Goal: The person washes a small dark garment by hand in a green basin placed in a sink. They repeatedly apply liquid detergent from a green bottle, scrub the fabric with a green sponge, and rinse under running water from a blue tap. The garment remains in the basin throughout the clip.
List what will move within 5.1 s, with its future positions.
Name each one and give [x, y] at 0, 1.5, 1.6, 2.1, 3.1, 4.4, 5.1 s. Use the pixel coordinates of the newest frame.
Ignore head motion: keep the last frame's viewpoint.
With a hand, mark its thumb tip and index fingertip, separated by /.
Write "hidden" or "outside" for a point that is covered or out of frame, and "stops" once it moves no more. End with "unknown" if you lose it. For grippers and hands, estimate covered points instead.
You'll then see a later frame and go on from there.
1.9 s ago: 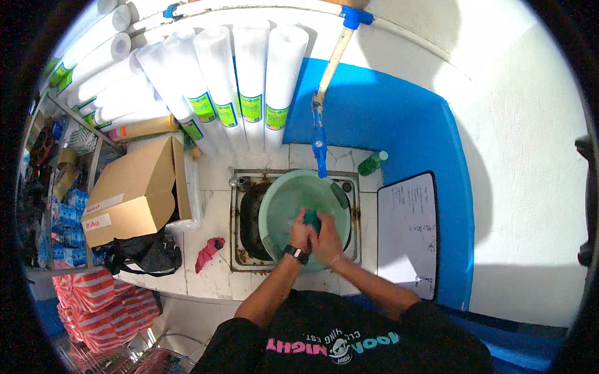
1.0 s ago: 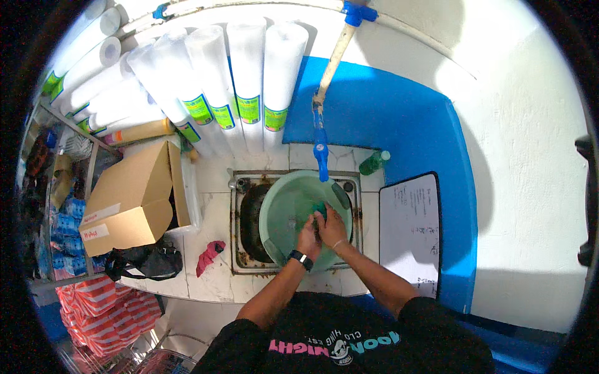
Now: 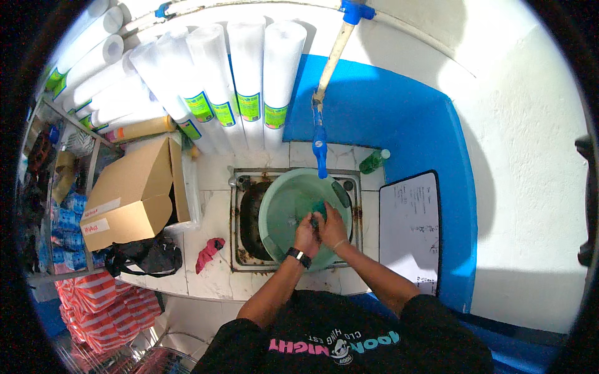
green scrubbing sponge: [319, 209] [313, 230] [322, 216] [315, 225] [323, 214] [313, 222] [312, 220]
right hand: [311, 222]/[321, 205] [313, 221]/[325, 211] [316, 222]/[328, 214] [313, 222]/[324, 214] [315, 219]/[327, 214] [311, 222]/[322, 212] [309, 222]/[320, 213]

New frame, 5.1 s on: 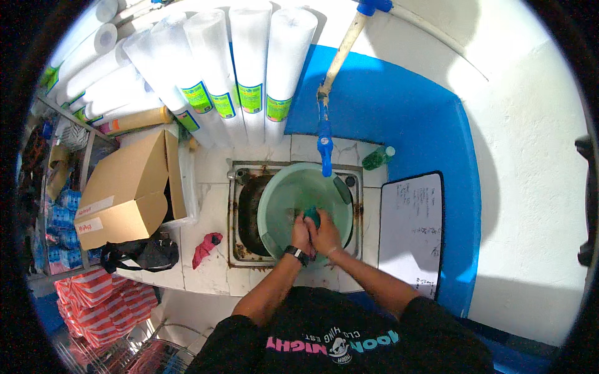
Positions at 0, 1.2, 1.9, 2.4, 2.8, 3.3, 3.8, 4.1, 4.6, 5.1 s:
green scrubbing sponge: [312, 216] [316, 206] [324, 228] [321, 206] [325, 204] [318, 212] [319, 207] [320, 209] [323, 208] [314, 215]
small dark garment: hidden [317, 245] [311, 225] hidden hidden hidden hidden hidden hidden hidden
right hand: [309, 218]/[320, 208] [310, 212]/[322, 202] [310, 241]/[324, 221] [306, 212]/[330, 194] [326, 200]/[328, 202] [317, 216]/[330, 205] [311, 218]/[326, 206] stops

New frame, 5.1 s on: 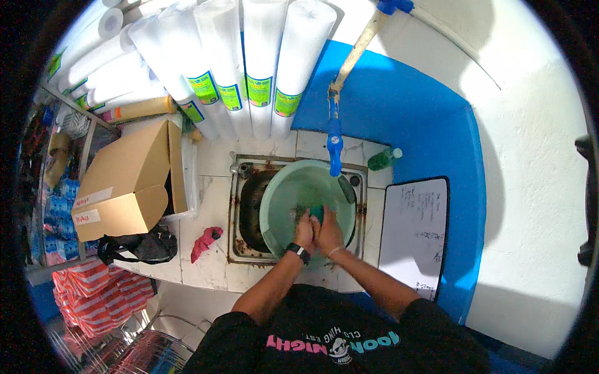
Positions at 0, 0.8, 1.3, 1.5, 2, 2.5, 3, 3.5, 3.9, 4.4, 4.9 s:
green scrubbing sponge: [316, 213] [314, 214] [314, 218] [311, 221] [319, 207] [324, 205] [325, 205] [323, 207] [312, 219] [316, 208] [322, 205]

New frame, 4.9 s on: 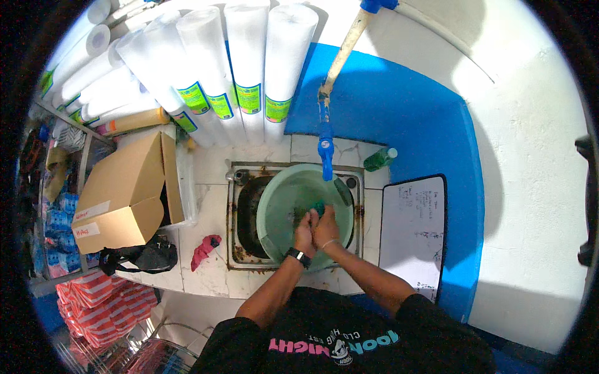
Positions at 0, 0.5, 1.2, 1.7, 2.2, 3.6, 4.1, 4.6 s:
green scrubbing sponge: [319, 209] [320, 209] [324, 202] [313, 216] [315, 213] [324, 208] [311, 222] [312, 215]
right hand: [310, 218]/[324, 210] [309, 219]/[324, 212] [321, 202]/[327, 202] [310, 218]/[324, 204] [311, 215]/[324, 207] [314, 218]/[329, 212] [308, 221]/[323, 208] [307, 219]/[322, 208]

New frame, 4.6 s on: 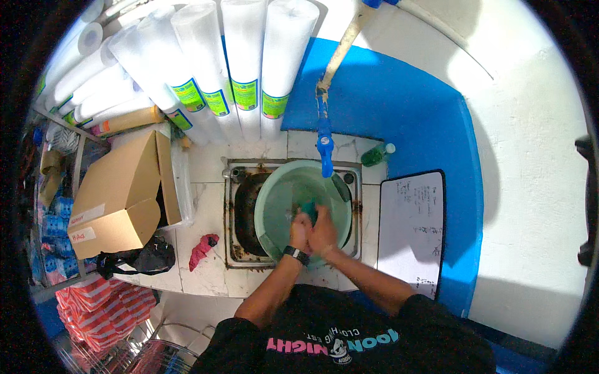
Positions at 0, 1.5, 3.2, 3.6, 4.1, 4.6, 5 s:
green scrubbing sponge: [310, 211] [307, 220] [336, 199] [312, 232] [364, 246] [361, 258] [361, 258]
left hand: [300, 209]/[312, 203] [300, 208]/[312, 205] [294, 209]/[310, 202] [292, 204]/[304, 203] [290, 207]/[298, 215] [290, 207]/[298, 216] [297, 207]/[303, 211]
right hand: [305, 216]/[320, 204] [307, 217]/[321, 208] [328, 203]/[340, 196] [310, 239]/[320, 220] [356, 251]/[372, 240] [358, 217]/[381, 206] [365, 155]/[382, 149]

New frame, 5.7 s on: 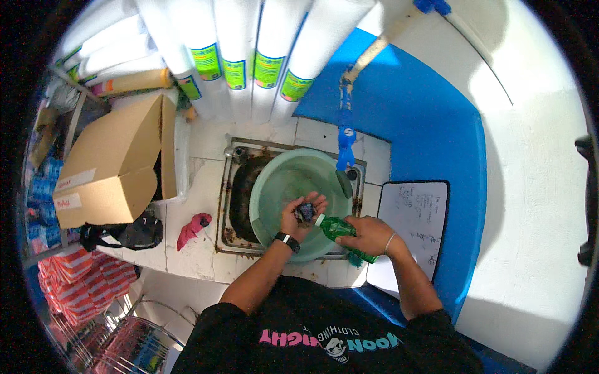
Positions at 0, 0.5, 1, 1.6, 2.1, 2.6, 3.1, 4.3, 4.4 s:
green detergent bottle: [346, 237] [342, 238] [340, 239] [342, 237] [339, 241] [344, 240] [342, 238] [385, 151] [385, 151]
right hand: [339, 241]/[348, 229] [337, 241]/[345, 229] [337, 240]/[345, 230] [335, 241]/[344, 229] [334, 242]/[342, 231] [338, 243]/[347, 232] [337, 242]/[343, 229] [378, 150]/[393, 147] [375, 155]/[391, 150]

